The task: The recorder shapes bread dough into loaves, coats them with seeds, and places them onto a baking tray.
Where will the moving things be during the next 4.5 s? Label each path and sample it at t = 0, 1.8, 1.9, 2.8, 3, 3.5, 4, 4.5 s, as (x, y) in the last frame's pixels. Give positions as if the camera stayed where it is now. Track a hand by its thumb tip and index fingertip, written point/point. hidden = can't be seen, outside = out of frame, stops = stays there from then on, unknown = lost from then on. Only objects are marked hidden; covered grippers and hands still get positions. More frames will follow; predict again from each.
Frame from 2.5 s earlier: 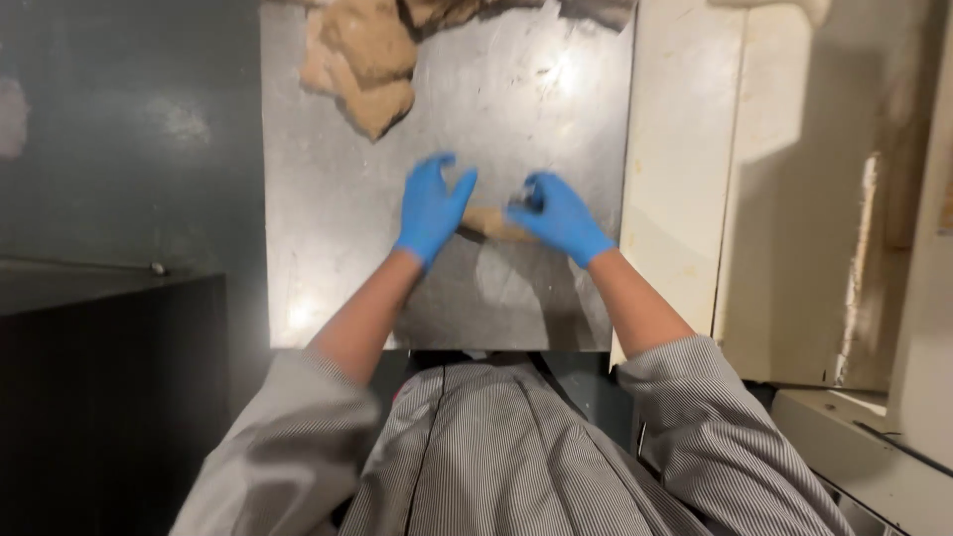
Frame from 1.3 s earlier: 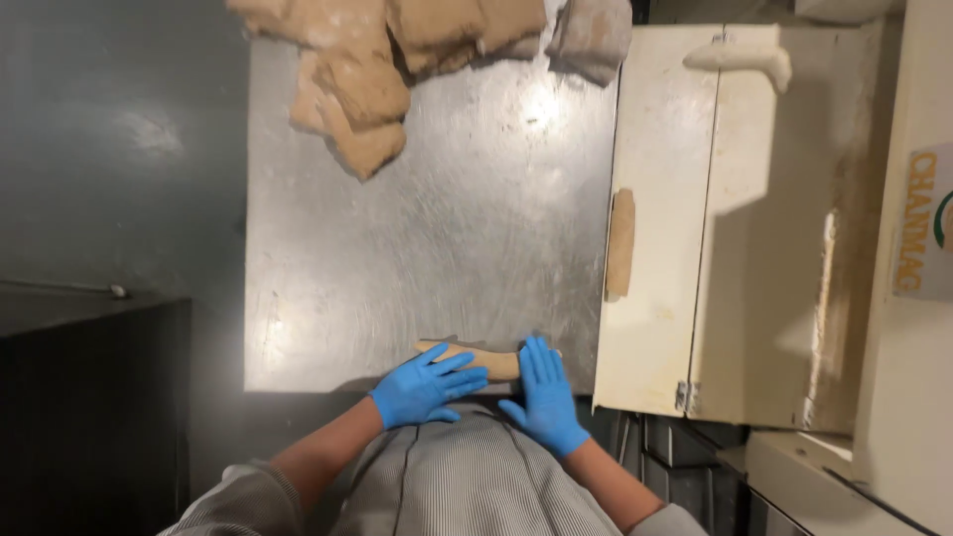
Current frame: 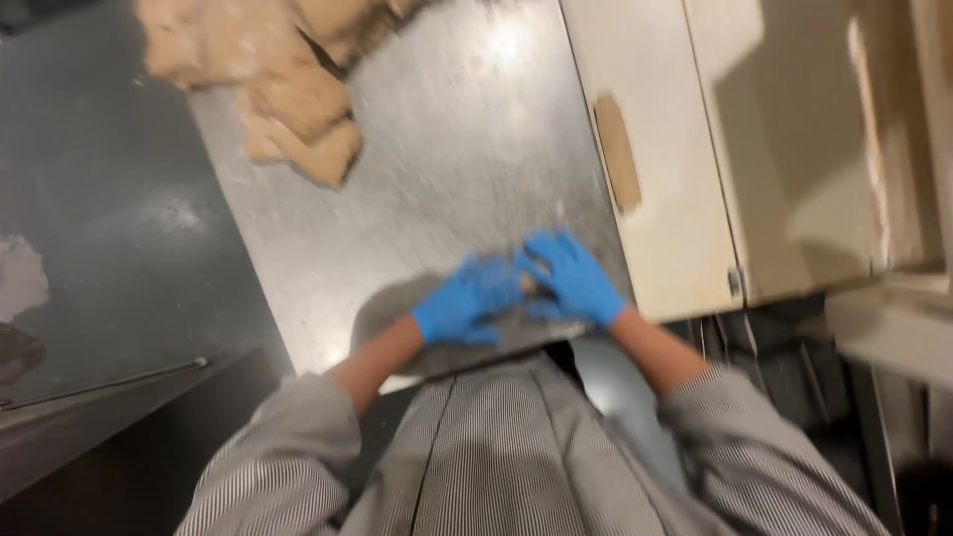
tapered dough loaf: (524, 283) hidden (740, 490) outside outside (925, 535) outside outside
right hand: (531, 310)/(521, 255) outside outside outside outside outside outside outside

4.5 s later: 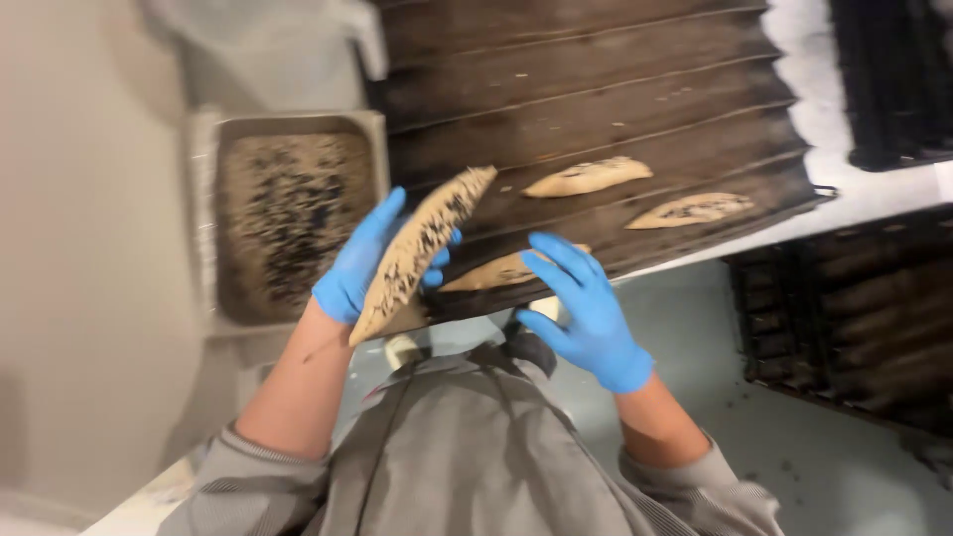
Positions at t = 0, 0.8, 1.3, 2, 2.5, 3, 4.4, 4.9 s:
tapered dough loaf: (421, 250) (708, 176) (733, 186) (715, 194) stops
seeded dough loaf: (590, 177) (590, 177) (590, 177) (555, 210) (556, 270) stops
left hand: (399, 187)/(450, 210) (731, 173)/(738, 147) (647, 190)/(652, 172) (538, 231)/(540, 189) (465, 424)/(432, 396) outside outside outside
right hand: (522, 315)/(527, 255) (787, 161)/(787, 133) (723, 189)/(716, 162) (609, 222)/(597, 181) (488, 332)/(476, 326) outside outside outside

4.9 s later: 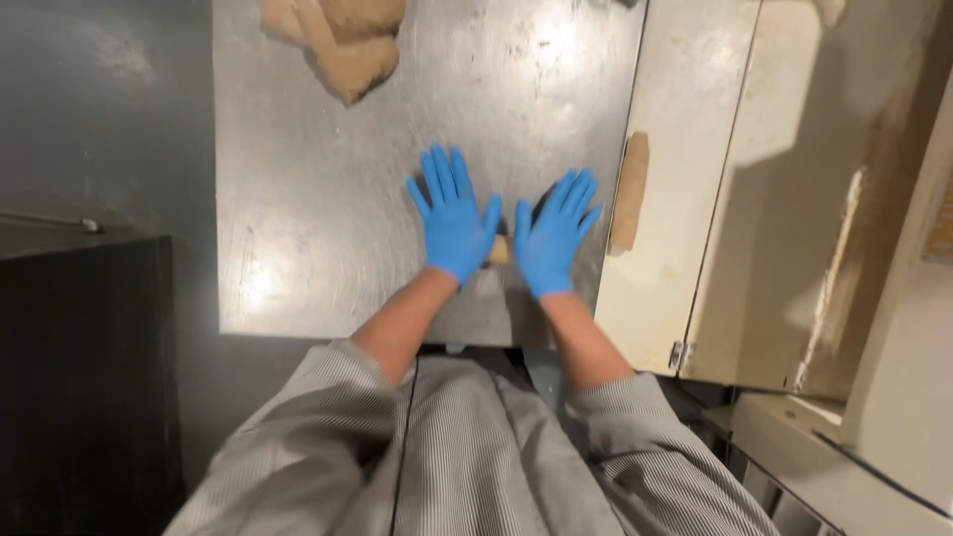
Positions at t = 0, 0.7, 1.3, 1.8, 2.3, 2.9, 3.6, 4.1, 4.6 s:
tapered dough loaf: (500, 249) (504, 231) (511, 302) (517, 410) (543, 471) outside outside outside outside
left hand: (496, 198)/(450, 153) (480, 181)/(437, 135) (485, 272)/(467, 209) (486, 400)/(501, 365) (529, 402)/(543, 371) outside outside outside outside
right hand: (519, 205)/(573, 173) (521, 193)/(578, 149) (534, 258)/(574, 211) (516, 380)/(538, 341) (676, 464)/(715, 444) outside outside outside outside

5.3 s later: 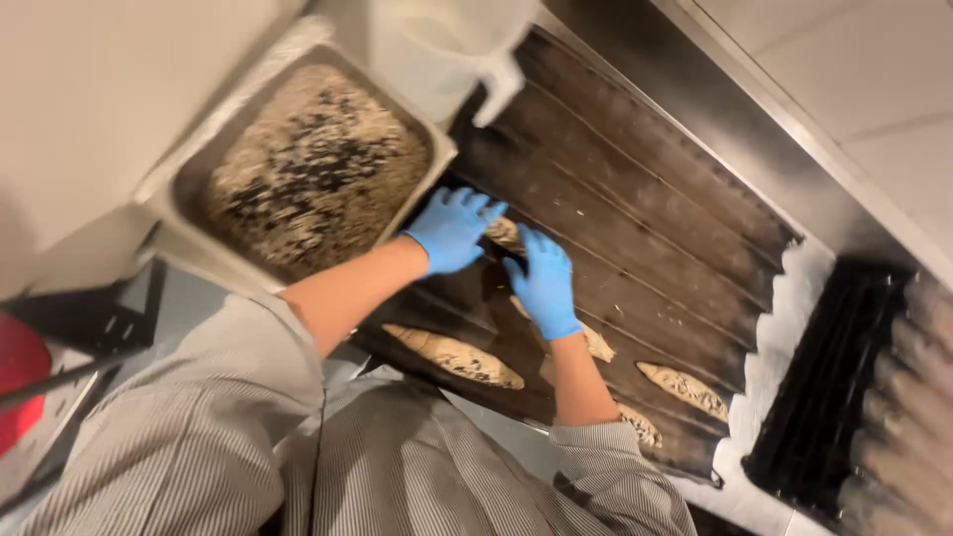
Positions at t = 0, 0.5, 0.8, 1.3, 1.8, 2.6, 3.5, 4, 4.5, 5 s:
tapered dough loaf: (497, 229) (559, 216) stops
left hand: (477, 248)/(500, 208) (202, 428)/(215, 383) outside outside outside outside outside outside outside outside
right hand: (511, 261)/(527, 225) (309, 310)/(307, 299) outside outside outside outside outside outside outside outside

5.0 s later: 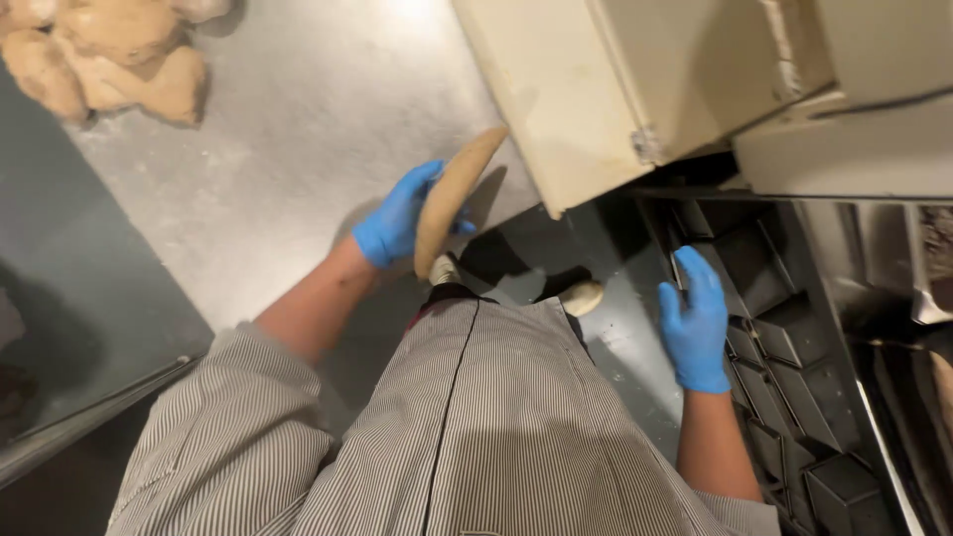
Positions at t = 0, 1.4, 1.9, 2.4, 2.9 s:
tapered dough loaf: (450, 197) outside outside outside outside
left hand: (447, 178)/(477, 178) outside outside outside outside
right hand: (664, 284)/(683, 251) outside outside outside outside

